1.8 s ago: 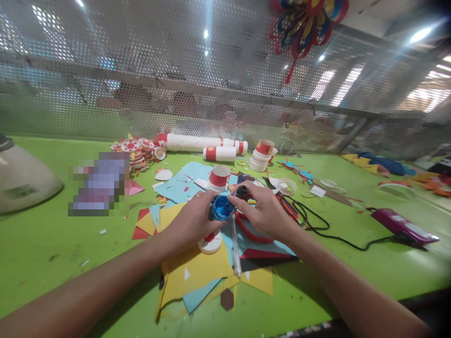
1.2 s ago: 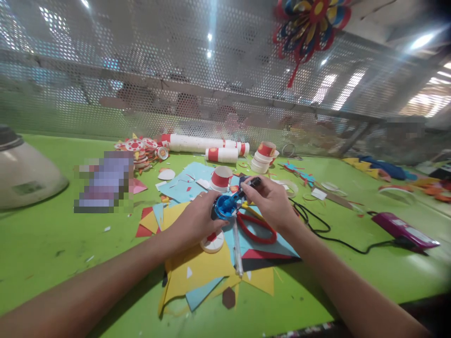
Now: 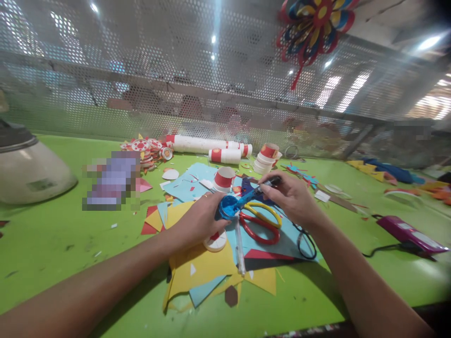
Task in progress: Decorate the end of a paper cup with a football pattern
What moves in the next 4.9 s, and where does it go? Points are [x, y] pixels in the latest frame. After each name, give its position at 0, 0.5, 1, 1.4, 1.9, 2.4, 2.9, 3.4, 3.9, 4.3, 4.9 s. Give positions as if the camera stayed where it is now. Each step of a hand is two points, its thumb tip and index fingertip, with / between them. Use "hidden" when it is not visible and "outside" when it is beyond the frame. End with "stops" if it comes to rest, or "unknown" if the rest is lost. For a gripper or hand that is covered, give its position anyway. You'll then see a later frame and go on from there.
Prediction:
black marker coated with blue paint: [256, 191] [251, 196] [255, 194] [254, 194] [252, 195] [258, 192] [260, 196] [266, 197] [265, 198] [267, 194] [271, 199]
right hand: [262, 187]/[261, 185] [253, 198]/[249, 194] [260, 197]/[254, 191] [259, 190]/[258, 191] [253, 188]/[256, 198] [261, 182]/[268, 200] [259, 188]/[272, 209] [270, 187]/[285, 207] [268, 200]/[268, 198] [274, 197]/[270, 192] [283, 203]/[274, 200]

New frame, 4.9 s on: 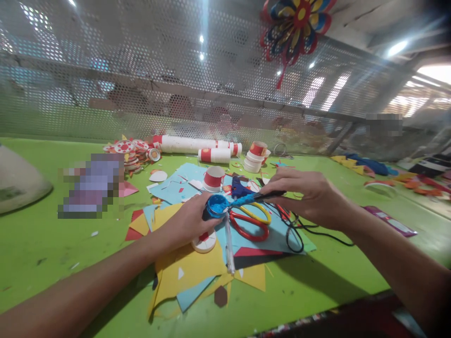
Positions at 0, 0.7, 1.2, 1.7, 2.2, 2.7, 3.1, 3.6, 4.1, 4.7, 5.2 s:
black marker coated with blue paint: [256, 196] [258, 203] [247, 198] [260, 201] [242, 193] [247, 201] [263, 204] [266, 199] [279, 183] [251, 187] [252, 199]
left hand: [221, 218]/[221, 203] [222, 217]/[221, 204] [222, 218]/[221, 202] [222, 217]/[221, 205] [221, 218]/[220, 202] [221, 218]/[221, 203] [222, 218]/[221, 204] [221, 216]/[220, 206] [221, 214]/[222, 197] [180, 202]/[179, 192] [196, 241]/[197, 215]
right hand: [268, 199]/[260, 197] [271, 207]/[261, 208] [257, 202]/[249, 199] [275, 205]/[266, 202] [254, 199]/[251, 190] [259, 206]/[249, 202] [282, 211]/[273, 203] [280, 200]/[276, 193] [297, 176]/[289, 179] [268, 170]/[261, 177] [258, 185]/[254, 192]

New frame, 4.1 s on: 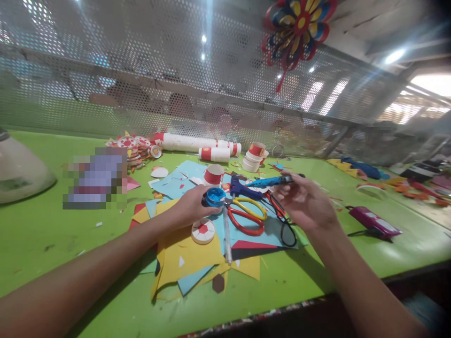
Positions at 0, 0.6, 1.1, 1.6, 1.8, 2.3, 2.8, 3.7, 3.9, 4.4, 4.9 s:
black marker coated with blue paint: [275, 180] [249, 183] [250, 194] [240, 201] [242, 204] [237, 210] [232, 212] [226, 221] stops
left hand: [220, 209]/[221, 193] [182, 196]/[180, 187] [196, 232]/[197, 209] [202, 238]/[204, 203] [203, 240]/[205, 204] [205, 245]/[206, 207] [205, 243]/[207, 207] [204, 247]/[208, 210] stops
right hand: [291, 174]/[284, 176] [265, 167]/[259, 174] [255, 181]/[251, 188] [244, 197]/[241, 196] [242, 203]/[241, 201] [232, 209]/[235, 209] [227, 215]/[227, 211] [222, 225]/[222, 222] stops

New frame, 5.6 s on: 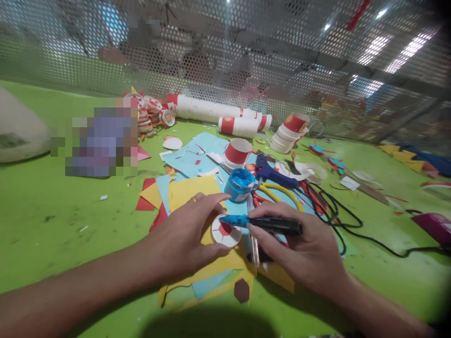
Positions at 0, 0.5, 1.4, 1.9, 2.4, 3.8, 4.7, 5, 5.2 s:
black marker coated with blue paint: [259, 223] [263, 222] [260, 221] [300, 208] [300, 199] [268, 220] [262, 220] stops
right hand: [252, 226]/[251, 225] [258, 223]/[257, 222] [255, 222]/[253, 223] [294, 214]/[300, 209] [305, 187]/[298, 191] [268, 218]/[265, 217] [264, 219]/[260, 220] stops

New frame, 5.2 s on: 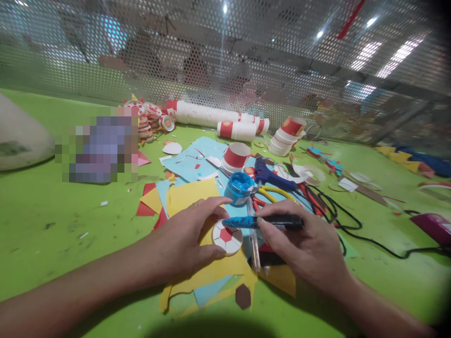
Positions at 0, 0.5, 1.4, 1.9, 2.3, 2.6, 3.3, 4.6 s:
black marker coated with blue paint: [262, 223] [262, 222] [270, 225] [265, 225] [264, 227] [264, 231] [265, 228] [303, 213]
right hand: [263, 221]/[259, 223] [262, 219]/[259, 222] [268, 222]/[266, 224] [263, 221]/[262, 222] [261, 226]/[260, 228] [261, 229]/[260, 230] [262, 225]/[262, 225] [307, 203]/[307, 208]

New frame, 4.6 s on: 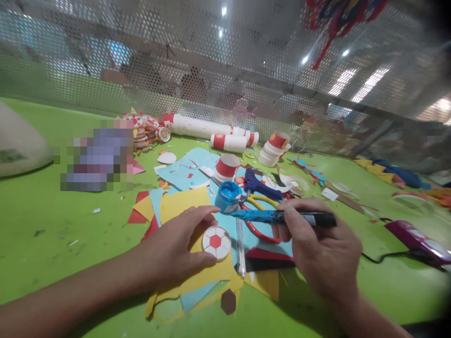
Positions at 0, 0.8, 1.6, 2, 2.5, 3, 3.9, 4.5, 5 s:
black marker coated with blue paint: [279, 217] [256, 180] [260, 173] [273, 172] [264, 187] [270, 181] [273, 194] [262, 216] [248, 221]
right hand: [282, 208]/[282, 212] [258, 176]/[256, 177] [264, 168]/[264, 173] [280, 160]/[283, 172] [265, 184]/[264, 186] [271, 179]/[270, 180] [273, 197]/[270, 192] [264, 210]/[263, 210] [249, 220]/[247, 217]

